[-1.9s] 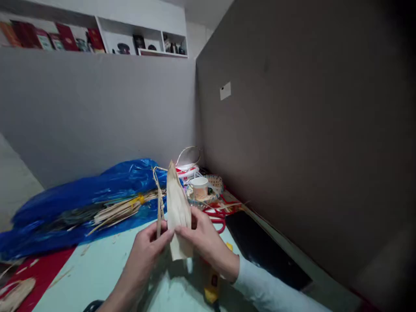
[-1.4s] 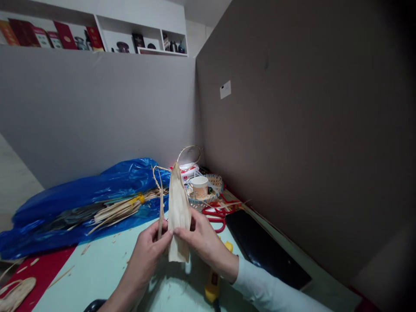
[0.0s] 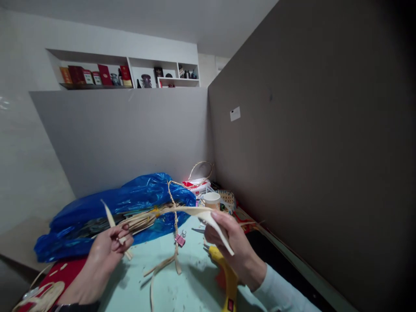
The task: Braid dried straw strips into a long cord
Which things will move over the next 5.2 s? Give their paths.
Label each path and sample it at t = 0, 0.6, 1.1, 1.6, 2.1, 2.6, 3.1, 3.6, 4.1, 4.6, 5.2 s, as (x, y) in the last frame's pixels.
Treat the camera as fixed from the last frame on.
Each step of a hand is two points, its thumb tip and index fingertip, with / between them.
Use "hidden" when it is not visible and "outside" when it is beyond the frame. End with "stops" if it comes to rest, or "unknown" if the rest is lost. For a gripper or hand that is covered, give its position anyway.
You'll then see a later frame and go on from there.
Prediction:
wide pale corn husk: (203, 214) (189, 230) (190, 234) (189, 235) (190, 238) (186, 241) (216, 202) (188, 229) (189, 237) (187, 242) (185, 239)
bunch of narrow husk strips: (116, 229) (168, 234) (174, 234) (175, 238) (176, 239) (158, 232) (110, 231) (161, 232) (170, 235) (173, 236) (174, 233)
left hand: (129, 231)/(124, 226) (179, 240)/(180, 236) (193, 241)/(186, 248) (192, 245)/(184, 252) (192, 246)/(186, 252) (174, 236)/(169, 237) (125, 220)/(127, 226) (181, 238)/(180, 242) (192, 241)/(185, 246) (192, 246)/(183, 253) (188, 248)/(181, 252)
right hand: (211, 212)/(215, 227) (190, 239)/(191, 241) (188, 244)/(188, 242) (187, 244)/(186, 243) (189, 248)/(183, 250) (185, 254)/(187, 255) (221, 206)/(223, 215) (189, 238)/(191, 239) (191, 241)/(193, 246) (185, 247)/(191, 248) (185, 255)/(187, 254)

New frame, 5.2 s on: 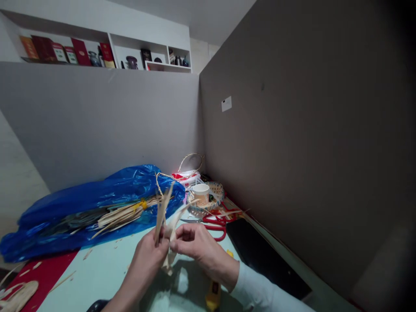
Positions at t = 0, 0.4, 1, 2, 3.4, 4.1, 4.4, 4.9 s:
wide pale corn husk: (172, 231) (186, 227) (175, 226) hidden hidden hidden hidden hidden
bunch of narrow husk strips: (159, 225) (138, 225) (173, 236) (232, 214) (251, 223) stops
narrow husk strip: hidden hidden hidden (232, 233) (198, 288) (179, 232) (177, 237) (179, 239)
left hand: (175, 239)/(168, 243) (156, 226)/(149, 230) (180, 246)/(180, 246) (235, 242)/(237, 261) (190, 296)/outside (162, 247)/(158, 252) (170, 243)/(164, 249) (175, 241)/(173, 247)
right hand: (171, 246)/(174, 244) (197, 241)/(194, 234) (171, 236)/(172, 228) (229, 198)/(231, 208) (175, 229)/(173, 240) (177, 234)/(177, 246) (174, 244)/(178, 252) (178, 243)/(179, 252)

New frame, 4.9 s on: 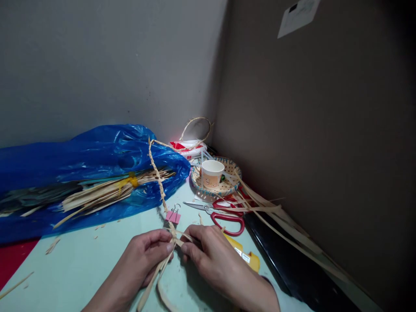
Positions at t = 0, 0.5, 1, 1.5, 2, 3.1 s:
left hand: (182, 243)/(178, 245) (181, 241)/(176, 246) (179, 238)/(173, 248) (183, 232)/(177, 244) (184, 241)/(180, 254) (180, 235)/(174, 253)
right hand: (186, 243)/(187, 253) (188, 242)/(190, 254) (191, 239)/(191, 249) (188, 241)/(192, 253) (190, 240)/(193, 252) (187, 244)/(193, 261)

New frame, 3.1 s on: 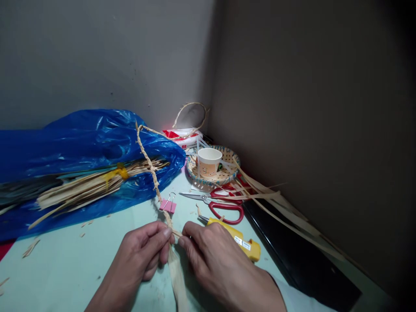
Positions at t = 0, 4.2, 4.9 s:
narrow husk strip: (177, 233) (193, 270) (173, 241)
left hand: (176, 228)/(170, 246) (171, 236)/(166, 232) (177, 236)/(169, 246)
right hand: (184, 236)/(191, 253) (174, 233)/(173, 246) (174, 240)/(174, 255)

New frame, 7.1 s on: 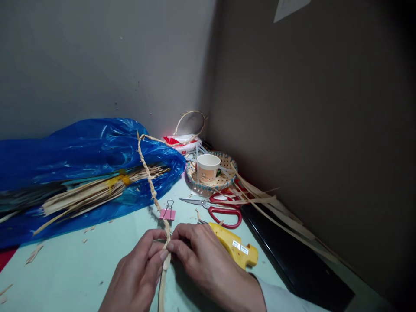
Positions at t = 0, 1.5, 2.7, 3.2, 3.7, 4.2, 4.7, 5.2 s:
narrow husk strip: hidden hidden hidden hidden (251, 187) (224, 262) (171, 247) (176, 252)
left hand: (173, 243)/(170, 237) (174, 241)/(172, 233) (182, 253)/(171, 249) unknown
right hand: (174, 242)/(172, 255) (177, 242)/(176, 259) (180, 258)/(186, 269) (186, 260)/(190, 261) (248, 196)/(246, 203) (181, 257)/(184, 269) (178, 248)/(177, 247) (179, 241)/(183, 249)

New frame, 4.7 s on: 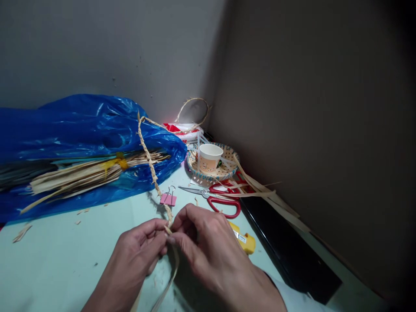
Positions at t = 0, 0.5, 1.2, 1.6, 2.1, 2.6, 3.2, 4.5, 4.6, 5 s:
narrow husk strip: (170, 232) (175, 237) (184, 230) (183, 234) (182, 233) (186, 239) (186, 233) (156, 268) stops
left hand: (176, 230)/(174, 229) (176, 226)/(171, 232) (174, 223)/(170, 237) (176, 225)/(171, 239) (175, 224)/(170, 239) (173, 224)/(170, 238) (174, 223)/(170, 239) (173, 231)/(173, 226) (173, 229)/(174, 223) (179, 233)/(172, 236)
right hand: (177, 233)/(176, 232) (179, 227)/(182, 234) (193, 232)/(187, 242) (208, 251)/(192, 255) (211, 253)/(184, 251) (193, 237)/(200, 250) (192, 235)/(191, 248) (163, 258)/(173, 243) (180, 228)/(180, 221) (176, 235)/(173, 254)

